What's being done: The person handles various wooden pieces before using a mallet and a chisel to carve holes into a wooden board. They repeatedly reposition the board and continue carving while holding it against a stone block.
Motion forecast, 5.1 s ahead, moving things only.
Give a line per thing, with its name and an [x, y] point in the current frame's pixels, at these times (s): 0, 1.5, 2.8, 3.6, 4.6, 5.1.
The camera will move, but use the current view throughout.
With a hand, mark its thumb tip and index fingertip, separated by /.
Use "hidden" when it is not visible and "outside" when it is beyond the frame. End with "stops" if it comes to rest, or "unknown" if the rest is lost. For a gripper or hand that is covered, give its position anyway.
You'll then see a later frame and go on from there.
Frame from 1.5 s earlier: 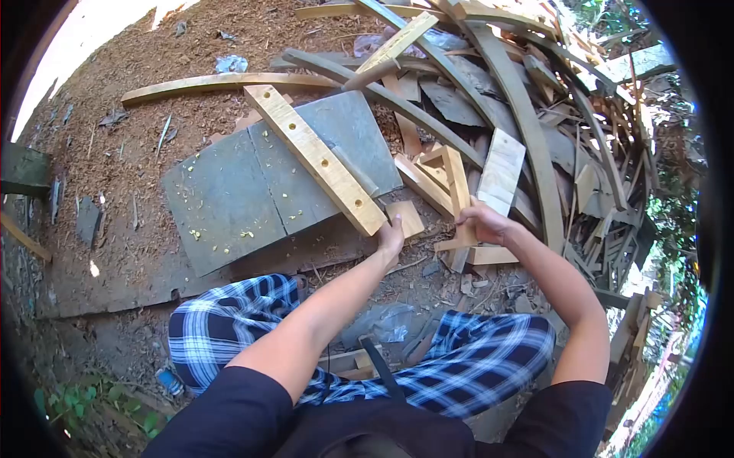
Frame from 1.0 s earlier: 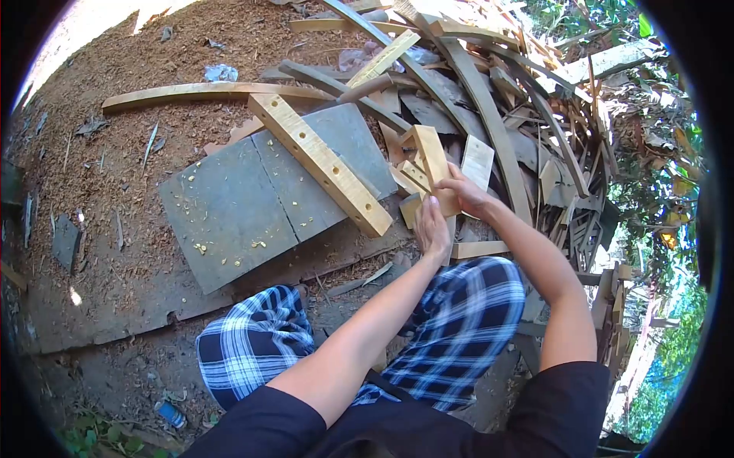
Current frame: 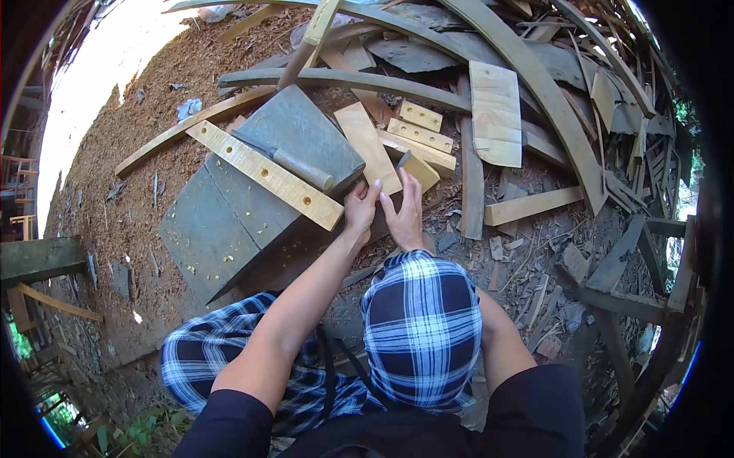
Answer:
U-shaped wooden bracket: [368, 148] [370, 151] [401, 125] [436, 155] [506, 196] [488, 202]
small square wooden block: [420, 173] [416, 181] [435, 195] stops
left hand: [377, 182]/[381, 181] [265, 249]/[269, 230] [252, 244]/[267, 202] stops
right hand: [383, 195]/[400, 171] [421, 190]/[425, 169] [422, 153]/[421, 132] [445, 192]/[479, 157] [533, 232]/[494, 226] [489, 250]/[501, 218]

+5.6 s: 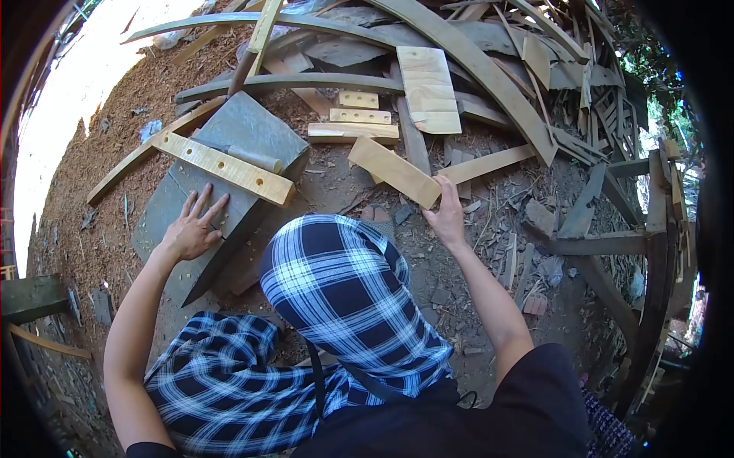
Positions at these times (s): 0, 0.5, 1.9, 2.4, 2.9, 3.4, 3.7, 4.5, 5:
U-shaped wooden bracket: [395, 172] [583, 140] [696, 290] [696, 290] hidden hidden hidden hidden hidden
right hand: [424, 202]/[439, 175] [568, 205]/[559, 186] unknown

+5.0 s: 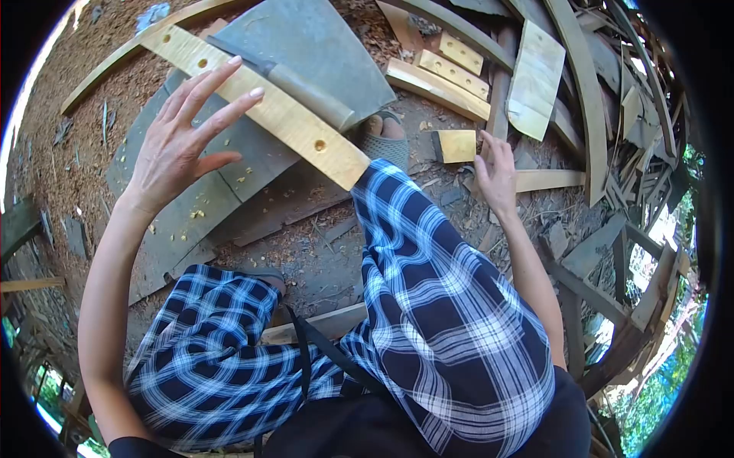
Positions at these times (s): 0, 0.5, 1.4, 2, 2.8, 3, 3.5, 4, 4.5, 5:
long wooden board with four holes: [262, 101] [262, 101] [262, 101] [262, 101] [259, 85] [309, 41] [370, 21] [408, 19] stops
small square wooden block: [455, 145] [462, 124] [157, 130] [172, 127] [163, 121] stops
narrow chisel with wooden handle: [292, 85] [292, 85] [300, 86] [319, 2] outside hidden outside outside [268, 97] [279, 65]
left hand: [225, 153]/[257, 93] [240, 125]/[292, 82] [150, 150]/[137, 122] [164, 144]/[149, 117] [229, 85]/[271, 61] [285, 39]/[328, 17] [388, 25]/[413, 21] [254, 105]/[289, 84] [132, 101]/[129, 80] [167, 89]/[160, 67]
right hand: [480, 156]/[483, 132] [468, 133]/[461, 113] [299, 102]/[282, 69] [298, 24]/outside outside unknown

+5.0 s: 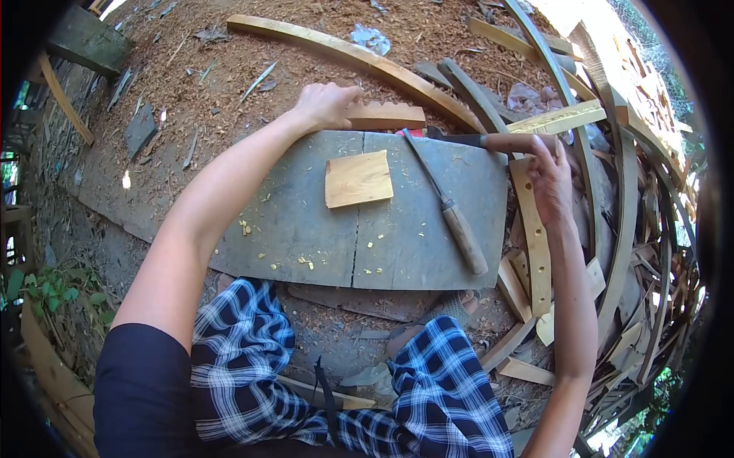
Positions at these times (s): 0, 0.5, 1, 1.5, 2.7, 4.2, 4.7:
small square wooden block: [358, 180] [358, 180] [358, 180] [358, 180] [346, 189] [515, 280] [485, 298]
narrow chisel with wooden handle: [450, 208] [484, 179] [459, 209] [441, 92] [229, 172] [306, 206] [306, 203]
wide chisel with blue blade: [491, 141] [546, 152] [610, 203] [582, 248] [471, 249] stops
left hand: [346, 126]/[354, 99] [471, 189]/[493, 168] [460, 215]/[486, 220] [486, 94]/[474, 83] [228, 151]/[231, 182] [329, 191]/[316, 194] [335, 197]/[326, 194]
right hand: [533, 140]/[536, 133] [597, 163]/[591, 147] [672, 237]/[665, 214] [624, 254]/[621, 245] [326, 209]/[354, 166] [521, 299]/[520, 272] [493, 276]/[506, 250]

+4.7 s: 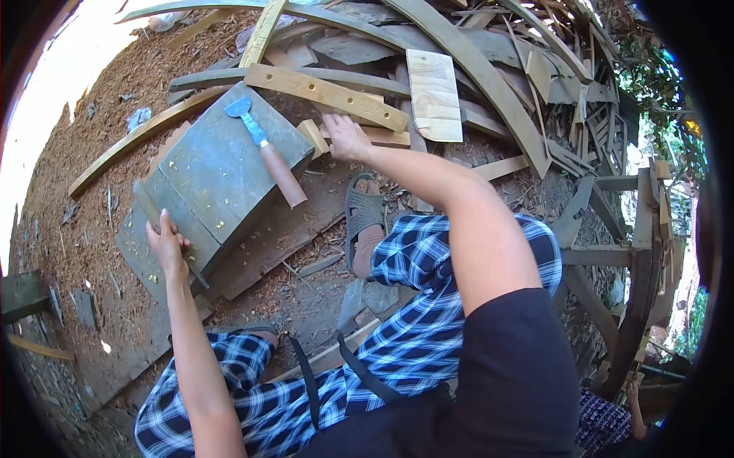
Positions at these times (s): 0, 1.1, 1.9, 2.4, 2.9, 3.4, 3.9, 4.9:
long wooden board with four holes: [327, 94] [327, 94] [320, 96] [163, 211] [159, 262] [175, 268] [166, 272] [170, 256]
narrow chisel with wooden handle: [167, 232] [169, 232] [166, 230] [129, 253] [82, 274] [86, 249] [85, 231] [122, 196]
thick wooden mallet stick: [369, 136] [241, 160] [209, 179] stops
left hand: [164, 209]/[164, 214] [166, 212]/[168, 214] [165, 208]/[166, 214] [114, 237]/[119, 239] [65, 265]/[74, 262] [75, 230]/[82, 233] [110, 220]/[95, 212] [201, 246]/[153, 225]
right hand: [333, 143]/[319, 120] [266, 168]/[279, 148] [339, 122]/[340, 93] [170, 225]/[181, 184] [184, 276]/[166, 227] [180, 271]/[178, 216] [68, 263]/[59, 228] [106, 175]/[113, 145]

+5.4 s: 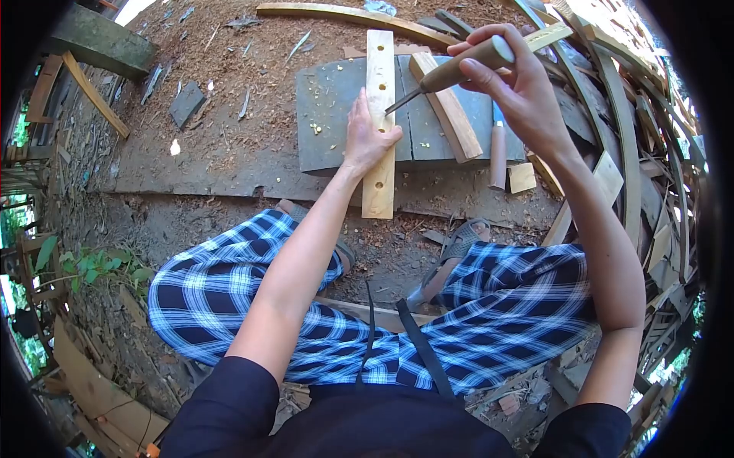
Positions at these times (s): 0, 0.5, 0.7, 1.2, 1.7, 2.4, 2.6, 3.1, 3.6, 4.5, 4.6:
narrow chisel with wooden handle: [445, 76] [442, 63] [435, 64] [439, 71] [486, 54] [545, 57] [552, 72] [446, 94] [400, 101] [391, 98] [390, 97]
left hand: [400, 129]/[361, 88] [405, 126]/[351, 97] [402, 125]/[352, 98] [366, 108]/[356, 92] [375, 110]/[364, 91] [399, 116]/[352, 83] [406, 108]/[365, 66] [438, 93]/[414, 69] [430, 88]/[429, 100] [416, 88]/[423, 97] [416, 88]/[423, 97]
right hand: [467, 65]/[466, 44] [463, 63]/[464, 37] [455, 62]/[457, 36] [450, 56]/[457, 43] [517, 22]/[528, 25] [621, 52]/[621, 54] [580, 57]/[581, 55] [457, 115]/[452, 67] [649, 119]/[648, 103] [555, 193]/[547, 198] [563, 193]/[550, 196]

